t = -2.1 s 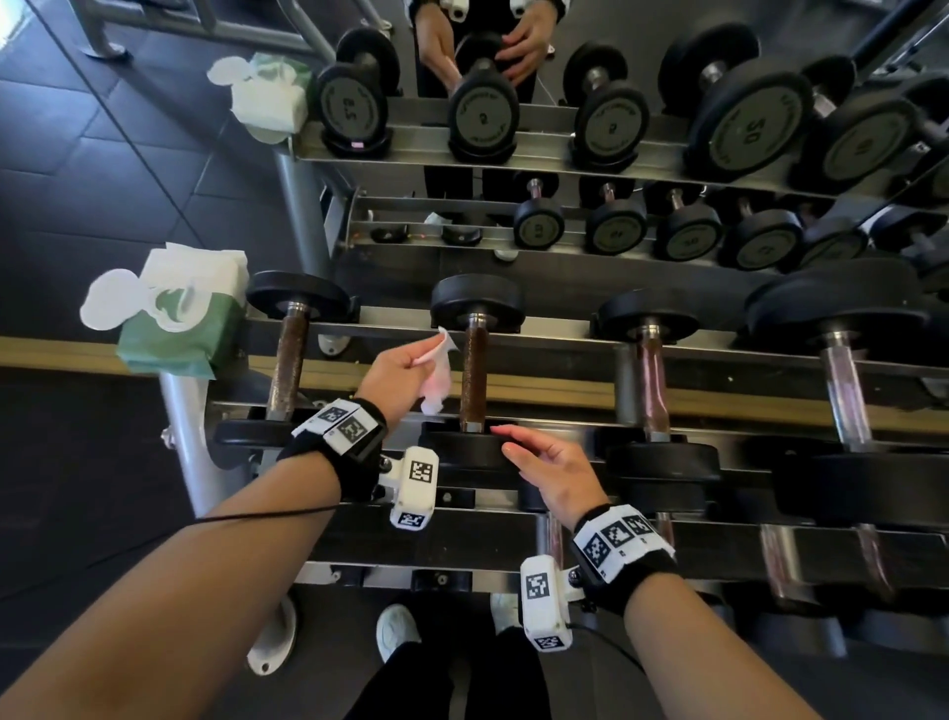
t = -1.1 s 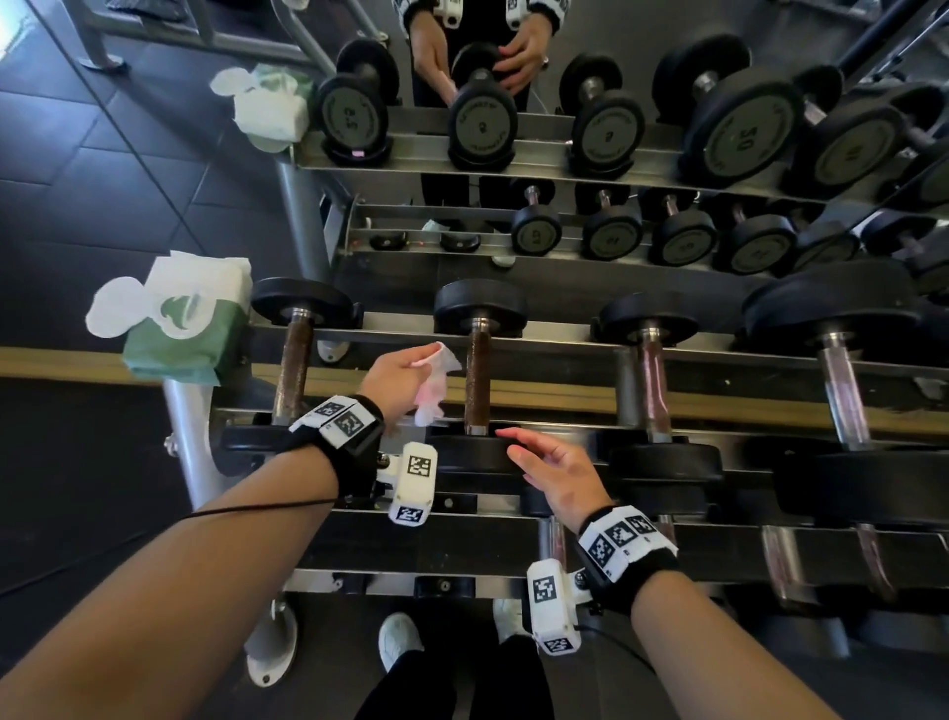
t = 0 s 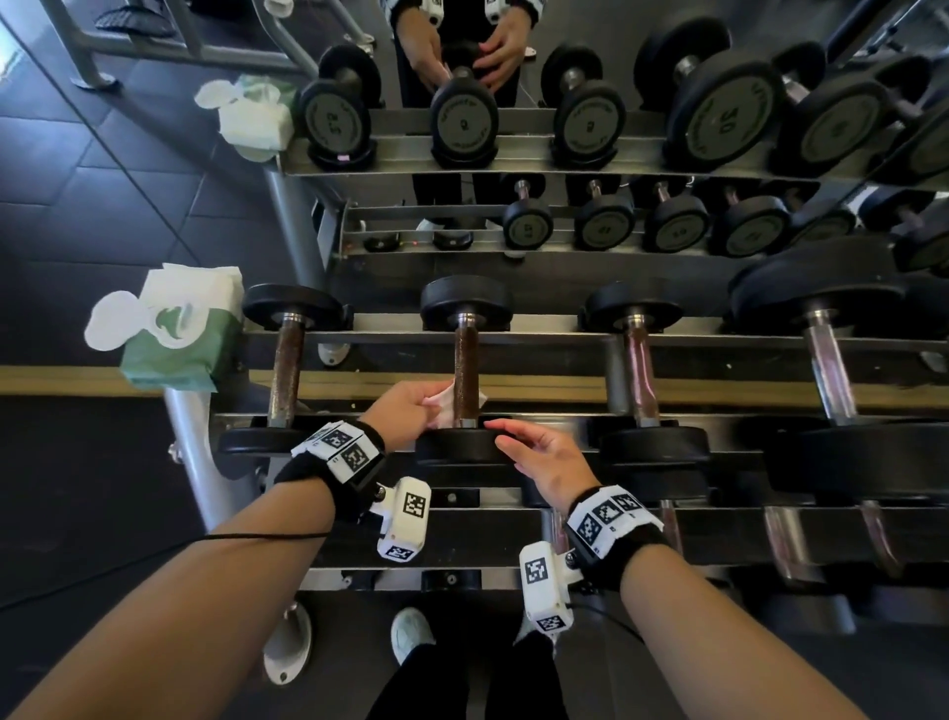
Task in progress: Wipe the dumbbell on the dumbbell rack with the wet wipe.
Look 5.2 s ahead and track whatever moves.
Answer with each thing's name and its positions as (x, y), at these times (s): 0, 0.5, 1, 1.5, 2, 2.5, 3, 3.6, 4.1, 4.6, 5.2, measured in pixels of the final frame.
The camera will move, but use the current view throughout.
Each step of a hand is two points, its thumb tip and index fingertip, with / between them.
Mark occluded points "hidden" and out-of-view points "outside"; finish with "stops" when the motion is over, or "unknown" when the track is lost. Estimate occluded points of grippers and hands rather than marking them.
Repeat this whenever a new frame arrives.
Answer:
pink-stained white wet wipe: (443, 405) (478, 392) (609, 384) (629, 358) (613, 360) (639, 386) (643, 387) (621, 390) (612, 383) (636, 398) (628, 345)
left hand: (440, 412)/(465, 395) (466, 382)/(488, 364) (604, 377)/(608, 359) (637, 348)/(642, 335) (618, 341)/(627, 335) (648, 405)/(655, 403) (660, 394)/(661, 414) (613, 388)/(638, 364) (596, 384)/(615, 359) (642, 397)/(665, 392) (618, 380)/(646, 344)
right hand: (496, 441)/(486, 423) (582, 444)/(558, 427) (693, 443)/(685, 422) (692, 443)/(687, 421) (693, 443)/(688, 420) (695, 446)/(687, 419) (688, 439)/(682, 420) (678, 445)/(682, 424) stops

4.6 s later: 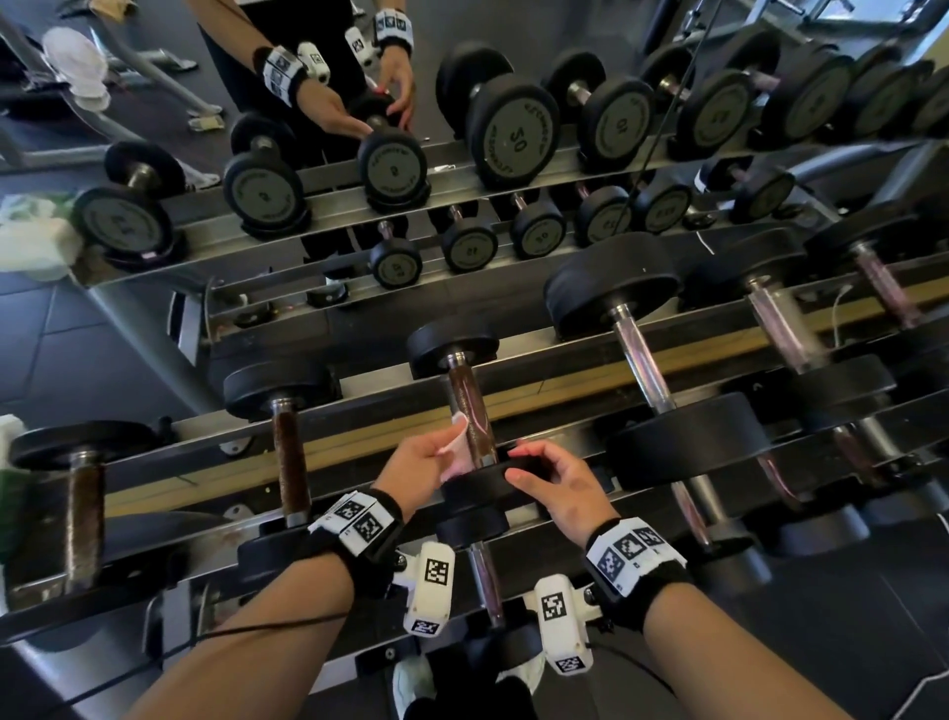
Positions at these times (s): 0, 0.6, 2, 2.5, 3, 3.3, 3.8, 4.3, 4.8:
pink-stained white wet wipe: (458, 444) (447, 388) (446, 438) (492, 428) (487, 391) (502, 433) (485, 455) (488, 451) (433, 401)
left hand: (464, 441)/(484, 429) (446, 426)/(466, 381) (440, 429)/(467, 400) (463, 434)/(502, 425) (448, 415)/(501, 397) (444, 428)/(516, 425) (458, 451)/(514, 443) (461, 450)/(512, 444) (413, 382)/(440, 368)
right hand: (507, 477)/(509, 457) (510, 478)/(512, 455) (507, 479)/(514, 451) (507, 477)/(525, 448) stops

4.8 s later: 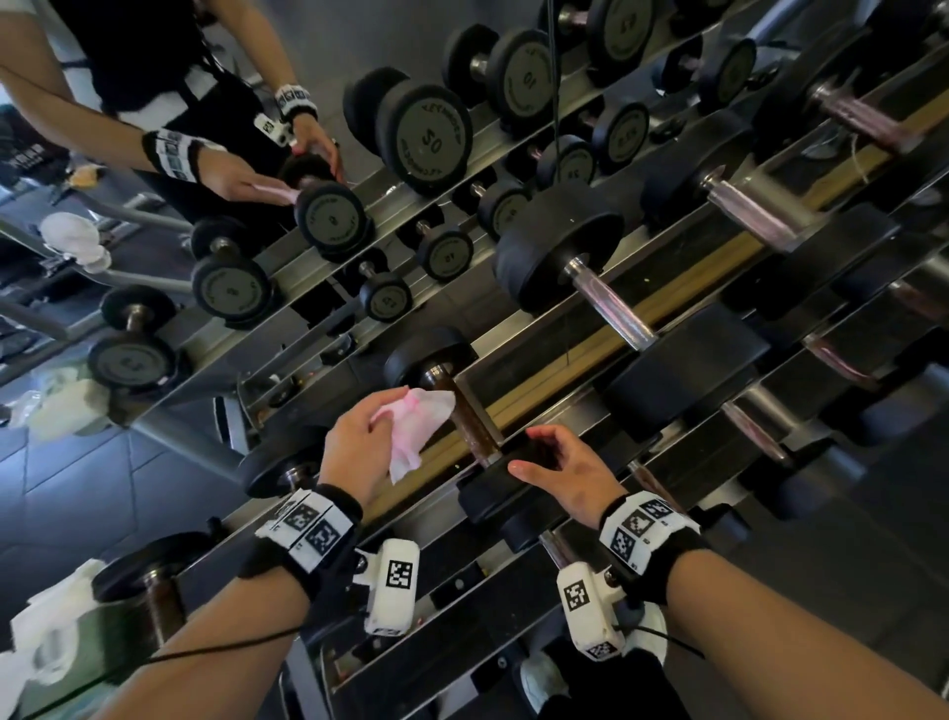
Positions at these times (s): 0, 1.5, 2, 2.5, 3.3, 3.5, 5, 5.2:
pink-stained white wet wipe: (414, 425) (453, 446) (437, 420) (459, 453) (457, 449) (450, 455) (440, 461) (475, 444)
left hand: (388, 414)/(409, 392) (450, 439)/(460, 419) (434, 428)/(430, 393) (457, 460)/(440, 412) (461, 452)/(473, 423) (440, 454)/(457, 427) (425, 447)/(403, 408) (451, 448)/(416, 407)
right hand: (511, 472)/(522, 436) (512, 471)/(520, 436) (513, 472)/(520, 438) (509, 472)/(522, 439) (517, 471)/(523, 437) (515, 469)/(522, 438) (455, 440)/(464, 440) (473, 421)/(484, 413)

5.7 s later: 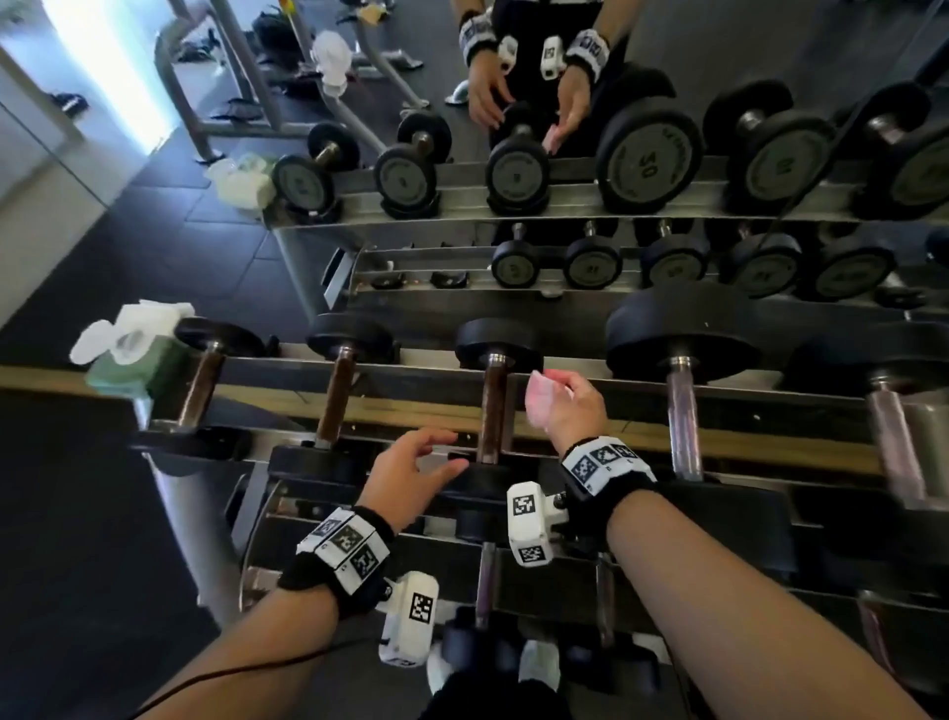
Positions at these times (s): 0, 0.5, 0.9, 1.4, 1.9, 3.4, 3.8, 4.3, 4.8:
pink-stained white wet wipe: (540, 399) (510, 413) (524, 424) (523, 451) (505, 387) (493, 457) (565, 429) (736, 407) (736, 399)
left hand: (463, 464)/(456, 439) (462, 481)/(461, 455) (462, 482)/(462, 459) (462, 478)/(462, 458) (459, 479)/(462, 460) (459, 478)/(462, 461) (470, 467)/(471, 434) (648, 464)/(643, 448) (717, 504)/(673, 471)
right hand: (542, 383)/(538, 379) (507, 399)/(501, 386) (512, 413)/(514, 405) (508, 444)/(503, 439) (499, 389)/(493, 373) (509, 467)/(487, 470) (580, 418)/(563, 418) (743, 386)/(744, 385) (735, 379)/(725, 386)

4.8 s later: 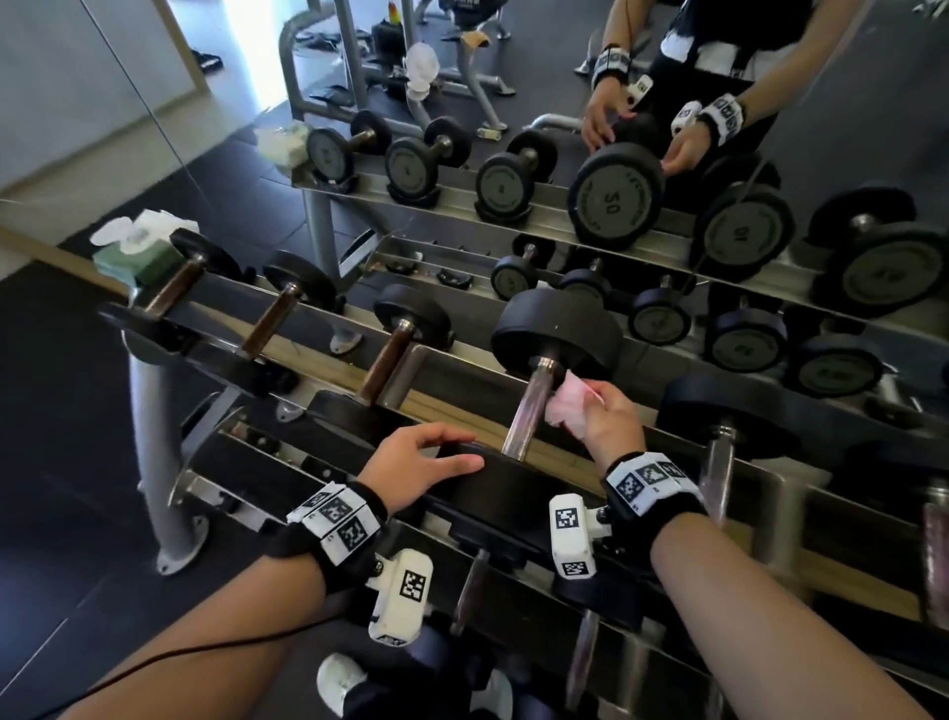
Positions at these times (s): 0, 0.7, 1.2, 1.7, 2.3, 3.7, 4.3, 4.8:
pink-stained white wet wipe: (571, 404) (534, 435) (558, 417) (572, 388) (514, 406) (518, 400) (501, 416) (503, 403)
right hand: (573, 384)/(567, 390) (534, 454)/(512, 446) (554, 410)/(536, 396) (570, 381)/(544, 371) (552, 430)/(504, 423) (535, 424)/(512, 411) (508, 452)/(506, 455) (515, 445)/(504, 450)

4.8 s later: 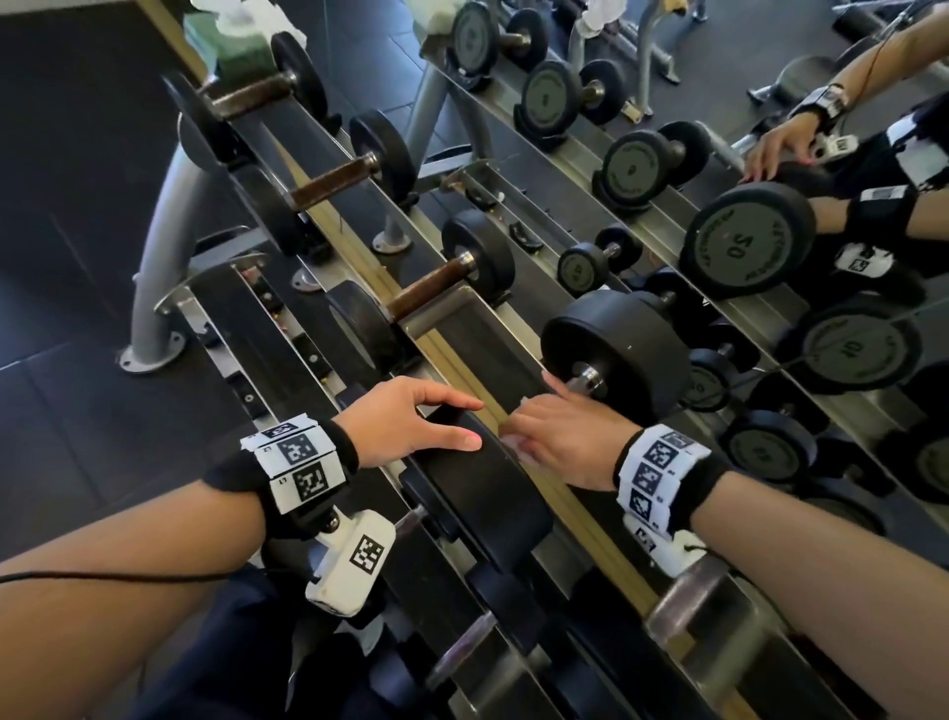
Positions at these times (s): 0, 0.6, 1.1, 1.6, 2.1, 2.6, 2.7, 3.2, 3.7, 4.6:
pink-stained white wet wipe: (530, 394) (541, 379) (593, 464) (569, 424) (557, 451) (553, 442) (543, 457) (546, 440) (555, 459) (547, 463)
left hand: (480, 438)/(488, 402) (479, 442)/(488, 410) (480, 442)/(490, 416) stops
right hand: (520, 442)/(506, 440) (554, 428)/(510, 406) (613, 455)/(606, 447) (562, 421)/(582, 402) (550, 456)/(554, 414) (554, 432)/(539, 415) (541, 454)/(529, 434) (547, 475)/(528, 426) (560, 464)/(546, 435) (538, 492)/(520, 452)

